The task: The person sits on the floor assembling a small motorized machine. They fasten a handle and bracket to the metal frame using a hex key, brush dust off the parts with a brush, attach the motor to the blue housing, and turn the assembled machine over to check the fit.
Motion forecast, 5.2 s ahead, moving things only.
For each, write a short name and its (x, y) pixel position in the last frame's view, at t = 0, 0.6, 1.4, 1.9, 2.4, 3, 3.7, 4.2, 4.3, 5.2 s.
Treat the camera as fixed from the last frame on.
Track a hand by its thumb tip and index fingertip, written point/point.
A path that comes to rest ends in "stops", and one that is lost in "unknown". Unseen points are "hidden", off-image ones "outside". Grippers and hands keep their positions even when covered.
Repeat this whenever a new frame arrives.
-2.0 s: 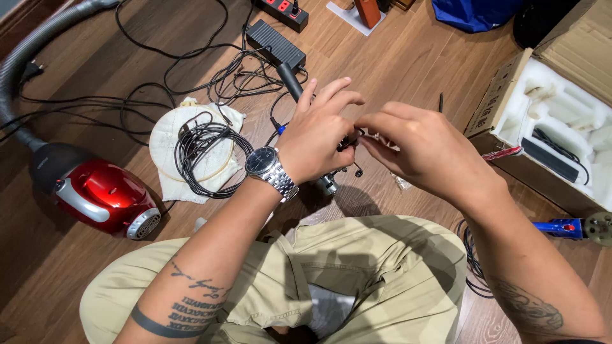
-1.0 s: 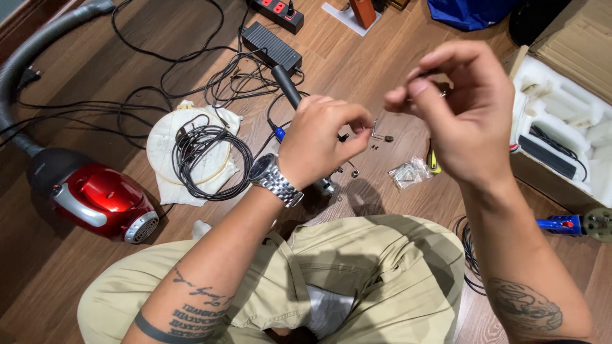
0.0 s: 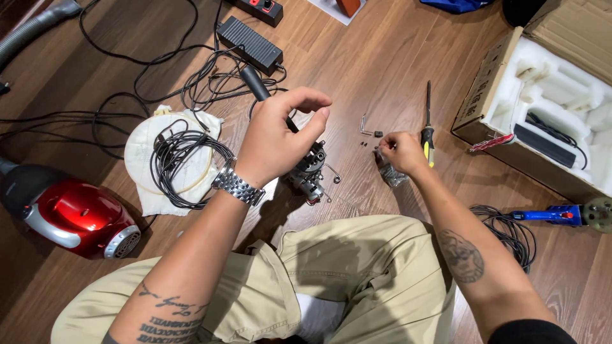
tufting machine with black handle and blue grip: (308, 167) (308, 167) (308, 167) (309, 156) stops
left hand: (323, 115)/(331, 105) (316, 116)/(322, 112) (324, 159)/(321, 121) (330, 162)/(314, 125) (326, 164)/(315, 130) (325, 158)/(313, 130) (327, 160)/(316, 136) stops
right hand: (382, 149)/(383, 148) (374, 148)/(375, 145) (363, 100)/(368, 85) (316, 127)/(322, 119) (312, 134)/(315, 134) (319, 133)/(309, 125) (322, 131)/(311, 126) (324, 130)/(311, 128) (323, 131)/(310, 129) (318, 134)/(307, 127)

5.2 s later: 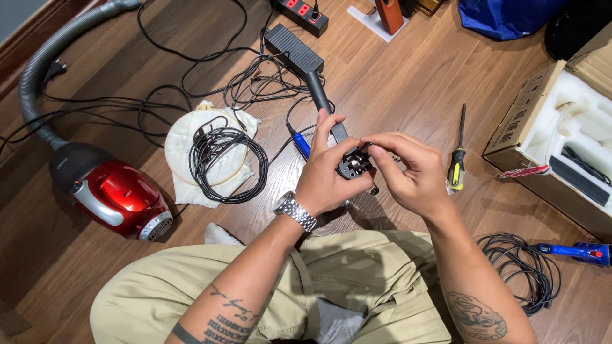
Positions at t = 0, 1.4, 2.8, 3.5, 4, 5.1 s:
small black hex key: (364, 146) (372, 144) (370, 156) (374, 159) stops
left hand: (369, 176)/(365, 146) (377, 175)/(366, 151) (372, 178)/(366, 157) (372, 178)/(366, 157) (369, 178)/(364, 160) (376, 182)/(369, 128)
right hand: (372, 148)/(362, 140) (388, 151)/(379, 145) (394, 177)/(379, 158) (396, 177)/(370, 146) (389, 174)/(367, 158) (388, 175)/(392, 183)

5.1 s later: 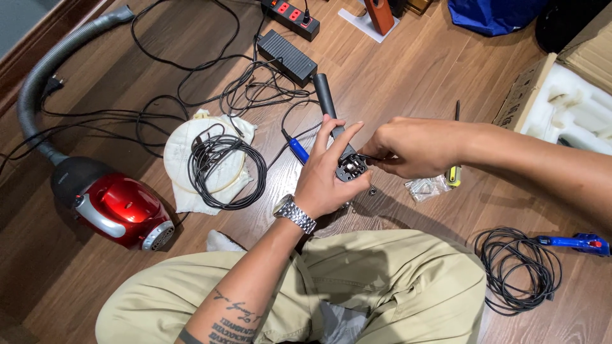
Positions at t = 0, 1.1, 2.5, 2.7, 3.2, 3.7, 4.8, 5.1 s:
tufting machine with black handle and blue grip: (350, 168) (339, 177) (336, 178) (337, 176) (337, 174) (336, 174) (341, 174) (345, 174)
small black hex key: (369, 158) (361, 161) hidden hidden (371, 167) (370, 166) (383, 152) (379, 157)
left hand: (371, 176)/(361, 123) (348, 199)/(311, 190) (340, 199)/(315, 183) (343, 196)/(317, 178) (342, 198)/(319, 180) (343, 197)/(322, 182) (348, 204)/(325, 174) (326, 214)/(304, 176)
right hand: (383, 169)/(387, 176) (373, 173)/(370, 177) (377, 175)/(317, 148) (376, 185)/(356, 148) (365, 184)/(365, 182) (375, 185)/(374, 181) (385, 150)/(385, 140) (382, 151)/(383, 141)

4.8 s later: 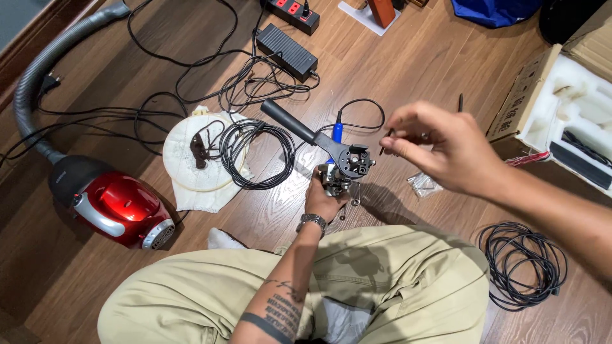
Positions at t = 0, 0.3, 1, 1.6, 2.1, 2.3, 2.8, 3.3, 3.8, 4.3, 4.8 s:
tufting machine with black handle and blue grip: (342, 166) (347, 165) (346, 179) stops
left hand: (350, 198)/(326, 168) (328, 209)/(305, 170) (362, 149)/(377, 132) (362, 155)/(375, 145) (364, 155)/(376, 154) (367, 155)/(376, 153) (370, 154)/(369, 148) (369, 154)/(375, 149) (368, 154)/(379, 147) (373, 158)/(372, 149) (369, 154)/(367, 153)
right hand: (388, 140)/(387, 130) (384, 142)/(385, 131) (380, 162)/(377, 143) (394, 147)/(373, 147) (387, 150)/(372, 158) (393, 163)/(376, 154) (389, 151)/(380, 155) (395, 146)/(379, 132) (392, 152)/(375, 150) (394, 154)/(378, 145) (389, 165)/(380, 158)

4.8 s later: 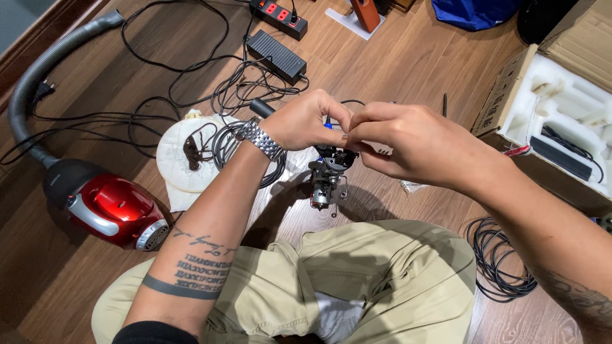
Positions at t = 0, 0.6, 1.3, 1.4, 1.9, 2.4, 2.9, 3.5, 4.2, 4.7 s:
right hand: (366, 151)/(357, 145) (370, 146)/(355, 140) (363, 138)/(354, 130) (368, 140)/(353, 132) (375, 143)/(352, 135) (376, 144)/(364, 135) (378, 151)/(346, 141) (360, 158)/(361, 140) (386, 149)/(364, 144) (370, 146)/(354, 137)

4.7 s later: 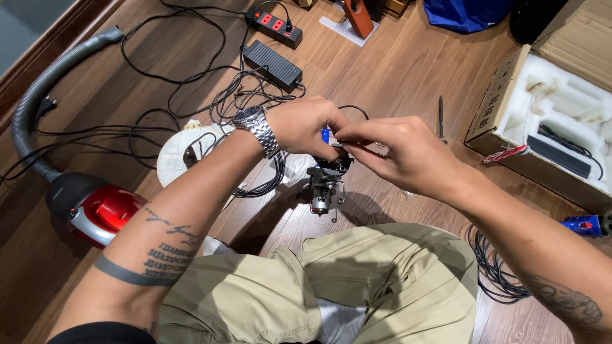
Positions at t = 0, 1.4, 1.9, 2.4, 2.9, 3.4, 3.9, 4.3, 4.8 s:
tufting machine with black handle and blue grip: (327, 174) (330, 169) (329, 169) (327, 171) (327, 171) (331, 166) stops
small black hex key: (339, 144) hidden hidden (362, 126) (364, 126) hidden hidden hidden hidden
small black screw: hidden hidden hidden (357, 124) (359, 125) (393, 157) stops
left hand: (333, 157)/(327, 147) (344, 137)/(349, 131) (344, 137)/(349, 131) (351, 127)/(352, 117) (348, 129)/(359, 120) (326, 181)/(336, 147) (327, 178)/(338, 144) (328, 179)/(338, 141) (332, 174)/(334, 140)
right hand: (357, 149)/(340, 141) (347, 171)/(348, 148) (347, 170)/(349, 149) (362, 135)/(359, 123) (367, 135)/(364, 129) (392, 164)/(394, 158) (391, 161)/(389, 158) (389, 157)/(391, 145) (318, 190)/(331, 167)

